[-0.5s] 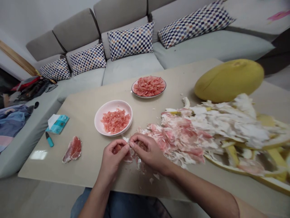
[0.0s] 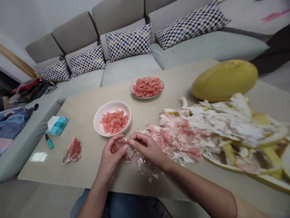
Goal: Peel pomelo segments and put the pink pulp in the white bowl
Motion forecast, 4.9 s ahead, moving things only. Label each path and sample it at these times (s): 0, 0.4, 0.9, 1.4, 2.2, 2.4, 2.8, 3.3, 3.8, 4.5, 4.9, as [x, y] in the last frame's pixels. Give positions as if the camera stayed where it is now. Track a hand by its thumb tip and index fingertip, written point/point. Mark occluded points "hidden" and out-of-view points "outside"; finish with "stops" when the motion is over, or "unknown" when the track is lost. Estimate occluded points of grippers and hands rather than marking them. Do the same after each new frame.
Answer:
pink pomelo pulp chunk: [116, 147] [116, 150] [117, 151] [97, 128] [117, 146] [118, 146] [120, 144] [115, 145] [118, 146] stops
left hand: [128, 145]/[124, 136] [127, 145]/[127, 144] [120, 142]/[120, 141] [106, 119]/[104, 120] [120, 148]/[117, 138] [121, 149]/[115, 134] [123, 148]/[118, 142] [122, 146]/[120, 144] [121, 146]/[122, 143] [123, 148]/[121, 142] [121, 148]/[118, 142]
right hand: [128, 140]/[130, 146] [129, 143]/[130, 149] [132, 140]/[135, 146] [134, 142]/[132, 143] [139, 138]/[135, 145] [135, 138]/[132, 141] [137, 135]/[136, 138] [125, 144]/[117, 145] [125, 143]/[120, 145] [126, 141]/[121, 143] [123, 145]/[120, 145]

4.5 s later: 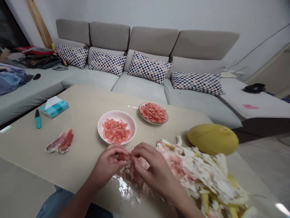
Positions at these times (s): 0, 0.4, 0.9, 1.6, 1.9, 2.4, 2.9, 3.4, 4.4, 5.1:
pink pomelo pulp chunk: [124, 157] [125, 157] [125, 158] [122, 154] [113, 154] [118, 151] [121, 149] [114, 132] [118, 134] [118, 136]
left hand: [127, 161]/[127, 155] [127, 161]/[124, 153] [125, 158]/[125, 155] [118, 150]/[118, 145] [120, 151]/[119, 148] [122, 152]/[120, 149] [120, 145]/[120, 144] [115, 125]/[114, 124] [121, 129]/[120, 130] [121, 129]/[120, 130]
right hand: [135, 157]/[129, 157] [130, 160]/[126, 158] [131, 161]/[125, 160] [131, 155]/[127, 154] [129, 150]/[128, 147] [124, 152]/[123, 151] [124, 145]/[123, 150] [123, 126]/[122, 129] [121, 129]/[120, 133] [121, 133]/[121, 133]

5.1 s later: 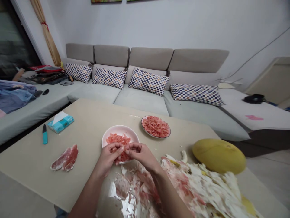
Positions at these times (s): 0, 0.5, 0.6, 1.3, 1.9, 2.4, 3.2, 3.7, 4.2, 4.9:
pink pomelo pulp chunk: [122, 154] [116, 152] [116, 152] [119, 157] [144, 141] [134, 149] [124, 154] [119, 150] [116, 153] [116, 157]
left hand: [125, 147]/[124, 147] [120, 142]/[121, 143] [119, 140]/[120, 141] [114, 138]/[120, 135] [129, 151]/[132, 145] [137, 168]/[134, 162] [126, 155]/[124, 151] [120, 150]/[117, 146] [122, 151]/[121, 148] [125, 153]/[125, 159]
right hand: [125, 151]/[125, 150] [130, 147]/[127, 144] [131, 147]/[127, 144] [121, 154]/[119, 153] [148, 138]/[146, 139] [139, 147]/[137, 147] [128, 153]/[126, 152] [131, 145]/[128, 142] [131, 146]/[128, 142] [125, 152]/[128, 150]

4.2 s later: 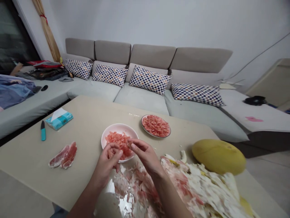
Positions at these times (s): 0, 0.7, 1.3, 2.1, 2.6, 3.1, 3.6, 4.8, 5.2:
pink pomelo pulp chunk: [115, 152] [116, 156] [115, 157] [128, 171] [128, 167] [128, 163] [128, 165] [131, 168] [131, 168]
left hand: [122, 149]/[121, 147] [125, 152]/[124, 158] [125, 153]/[125, 156] [135, 172]/[138, 173] [136, 175]/[136, 162] [131, 167]/[133, 161] [130, 168]/[134, 162] [128, 169]/[134, 166] [127, 168]/[134, 166]
right hand: [131, 145]/[128, 140] [125, 151]/[128, 149] [124, 154]/[119, 150] [133, 144]/[129, 143] [132, 164]/[130, 164] [136, 166]/[133, 167] [138, 166]/[132, 168] [141, 172]/[138, 173] [142, 171]/[137, 173]

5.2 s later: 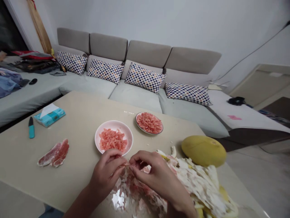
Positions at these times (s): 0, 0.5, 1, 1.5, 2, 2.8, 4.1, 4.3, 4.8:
pink pomelo pulp chunk: [124, 164] [123, 164] [122, 163] [117, 155] [105, 148] [102, 148] [101, 148] [98, 148] [97, 147]
left hand: [120, 164]/[128, 162] [120, 165]/[126, 162] [122, 164]/[126, 160] [120, 156]/[121, 153] [111, 147]/[108, 143] [108, 145]/[106, 143] [107, 144]/[107, 141] [105, 143]/[105, 140] [103, 143]/[103, 138]
right hand: [134, 167]/[130, 169] [132, 166]/[130, 169] [134, 165]/[130, 167] [129, 154]/[125, 157] [125, 143]/[126, 148] [126, 146]/[124, 145] [127, 145]/[125, 146] [123, 145]/[121, 144] [123, 158]/[120, 160]

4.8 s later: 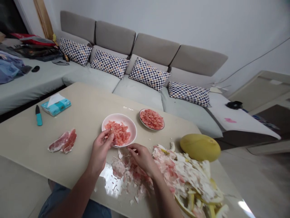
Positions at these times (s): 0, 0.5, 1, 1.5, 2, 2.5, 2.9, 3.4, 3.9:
pink pomelo pulp chunk: [107, 137] [104, 135] [106, 136] [121, 137] [119, 135] [116, 133] [118, 134] stops
left hand: [114, 134]/[112, 130] [111, 132]/[109, 128] [113, 133]/[111, 129] [122, 139]/[119, 133] [119, 137]/[117, 132] [116, 134]/[116, 131] [119, 136]/[118, 133] stops
right hand: [129, 149]/[126, 150] [114, 157]/[115, 161] [126, 139]/[123, 139] [123, 141]/[122, 136] [125, 137]/[120, 137] [122, 132]/[120, 128] [120, 137]/[118, 136] [122, 135]/[119, 136] [122, 135]/[120, 137]

